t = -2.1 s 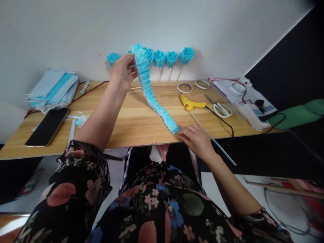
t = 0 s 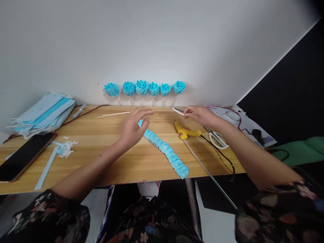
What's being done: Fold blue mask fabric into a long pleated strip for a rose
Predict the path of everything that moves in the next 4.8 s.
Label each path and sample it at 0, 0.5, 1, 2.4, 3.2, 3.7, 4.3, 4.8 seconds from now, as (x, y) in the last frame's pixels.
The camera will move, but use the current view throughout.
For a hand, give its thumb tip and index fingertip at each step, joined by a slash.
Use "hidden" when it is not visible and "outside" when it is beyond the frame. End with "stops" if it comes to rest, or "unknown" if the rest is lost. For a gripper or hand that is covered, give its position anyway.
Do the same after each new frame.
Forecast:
thin white tape roll: (179, 111) (176, 131) (158, 126) (157, 119) (166, 123) (179, 116) stops
white-handled scissors: (215, 136) (215, 136) hidden (174, 146) (184, 160) (216, 146) (217, 136) (215, 136)
small white tape piece: hidden hidden hidden hidden (160, 147) (206, 128) (200, 126) (187, 124)
left hand: (149, 118)/(156, 115) (170, 133)/(171, 140) (151, 122)/(152, 129) (143, 123)/(152, 134) (160, 129)/(159, 133) (189, 113)/(187, 110) (199, 129)/(196, 131) (189, 127)/(185, 129)
right hand: (185, 114)/(184, 115) (180, 128)/(177, 130) unknown

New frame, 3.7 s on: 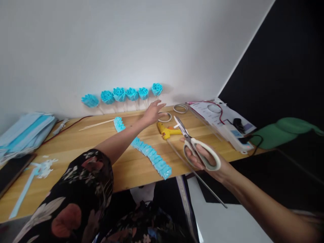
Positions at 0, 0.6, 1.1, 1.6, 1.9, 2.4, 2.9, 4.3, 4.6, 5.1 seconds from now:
pleated blue fabric strip: (140, 145) (140, 145) (140, 145) (140, 145) (142, 144) (147, 143) stops
white-handled scissors: (191, 142) (197, 132) stops
small white tape piece: (177, 126) (173, 125) (160, 126) (140, 127) (126, 108) (120, 112) (117, 110) (111, 118) stops
left hand: (168, 114)/(166, 111) (173, 128)/(171, 130) (161, 128)/(159, 130) (141, 129)/(140, 131) (110, 117)/(112, 119) (106, 120)/(109, 121) (109, 118)/(112, 117) (111, 121)/(113, 122) stops
right hand: (194, 144)/(181, 141) (193, 136)/(191, 130) (177, 123)/(176, 123) (140, 126)/(145, 129) (127, 110)/(130, 113) (119, 117)/(122, 113) (117, 117)/(121, 111) (113, 116)/(119, 118) (110, 118)/(116, 119) (111, 118)/(115, 119)

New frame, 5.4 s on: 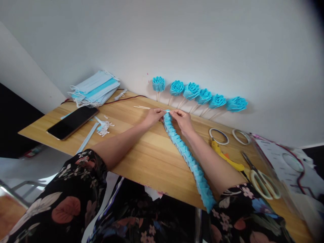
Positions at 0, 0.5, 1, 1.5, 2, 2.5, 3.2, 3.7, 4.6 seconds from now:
thin white tape roll: (219, 136) (219, 136) (219, 136) (219, 136) (219, 136) (219, 136) (228, 138) (252, 147) (209, 135)
white-handled scissors: (258, 176) (258, 176) (258, 176) (258, 176) (258, 176) (258, 176) (310, 193) outside (234, 175)
left hand: (167, 112)/(167, 116) (168, 113)/(167, 115) (169, 113)/(167, 116) (167, 110)/(166, 115) (164, 111)/(166, 113) (182, 120)/(184, 120) (226, 143)/(227, 142) (255, 141)/(243, 141) (211, 128)/(200, 135)
right hand: (170, 111)/(170, 114) (170, 113)/(170, 107) (172, 113)/(170, 107) (182, 111)/(180, 106) (266, 142)/(260, 136) (265, 187)/(256, 177) (307, 192)/(300, 180) outside/(299, 205) (247, 180)/(216, 167)

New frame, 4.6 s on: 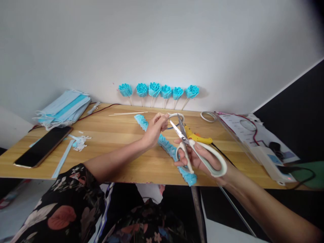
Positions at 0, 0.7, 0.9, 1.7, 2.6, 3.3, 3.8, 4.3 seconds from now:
white-handled scissors: (188, 144) (186, 140) (187, 141) (230, 149) hidden (222, 145) stops
yellow glue gun: (195, 137) (195, 137) (195, 137) (195, 137) (192, 137) (209, 140) stops
long translucent glue stick: (226, 196) (226, 196) (226, 196) (226, 196) (226, 196) (226, 196) (226, 196) (223, 189)
small white tape piece: hidden hidden hidden (205, 125) (186, 127) (169, 130) (165, 130) (154, 130)
left hand: (169, 114)/(163, 123) (172, 118)/(166, 124) (170, 119)/(166, 124) (190, 118)/(190, 121) (185, 128)/(182, 133) (170, 131)/(163, 137) (163, 130)/(159, 136) (151, 132)/(147, 138)
right hand: (193, 143)/(176, 143) (196, 137)/(177, 141) (198, 137)/(178, 143) (218, 151)/(204, 146) (212, 140)/(210, 135) unknown

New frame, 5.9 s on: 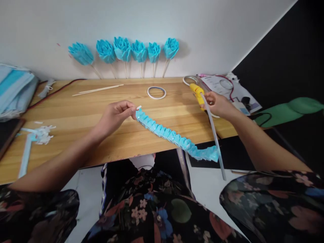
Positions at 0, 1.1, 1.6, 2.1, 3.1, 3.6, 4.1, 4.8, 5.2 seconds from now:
pleated blue fabric strip: (175, 138) (173, 137) (149, 121) (150, 122) (147, 121) (148, 121) (144, 116) stops
yellow glue gun: (198, 94) (196, 94) (189, 97) (196, 94) (210, 86) (203, 93) (192, 92) (193, 91) (210, 82)
long translucent glue stick: (216, 136) (219, 128) (188, 127) (190, 126) (192, 122) (193, 128) (182, 122) (185, 122) (191, 119)
small white tape piece: (139, 108) hidden (146, 128) (175, 157) hidden hidden hidden hidden hidden
left hand: (136, 107)/(135, 115) (172, 152)/(173, 149) (145, 132)/(145, 134) (174, 159)/(172, 159) (174, 155)/(175, 153) (173, 158)/(172, 157) (163, 141)/(165, 139) (171, 150)/(170, 149) (171, 150)/(170, 149)
right hand: (200, 106)/(200, 98) (195, 108)/(195, 97) (188, 109)/(190, 97) unknown

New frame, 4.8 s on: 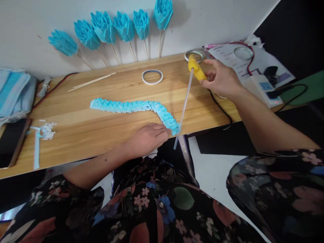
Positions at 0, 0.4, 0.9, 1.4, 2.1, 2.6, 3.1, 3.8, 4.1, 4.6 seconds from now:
yellow glue gun: (196, 69) (218, 53) (230, 47) (199, 70) (197, 76) stops
long translucent glue stick: (185, 107) (191, 103) (186, 114) (186, 114) (184, 118) (190, 125) (201, 136) (201, 136) (201, 136) hidden
small white tape piece: hidden hidden hidden hidden hidden hidden (157, 110) (139, 106) (126, 82) (98, 101)
left hand: (168, 139)/(168, 139) (168, 139)/(168, 138) (166, 139)/(166, 139) (166, 139)/(167, 139) (167, 139)/(168, 138) (165, 139)/(168, 139) (156, 112)/(155, 117) (134, 106)/(138, 110) (80, 93)/(84, 88) (79, 100)/(81, 94)
right hand: (200, 83)/(203, 62) (220, 74)/(230, 48) (225, 70)/(235, 44) (206, 80)/(206, 64) (190, 108)/(189, 111) unknown

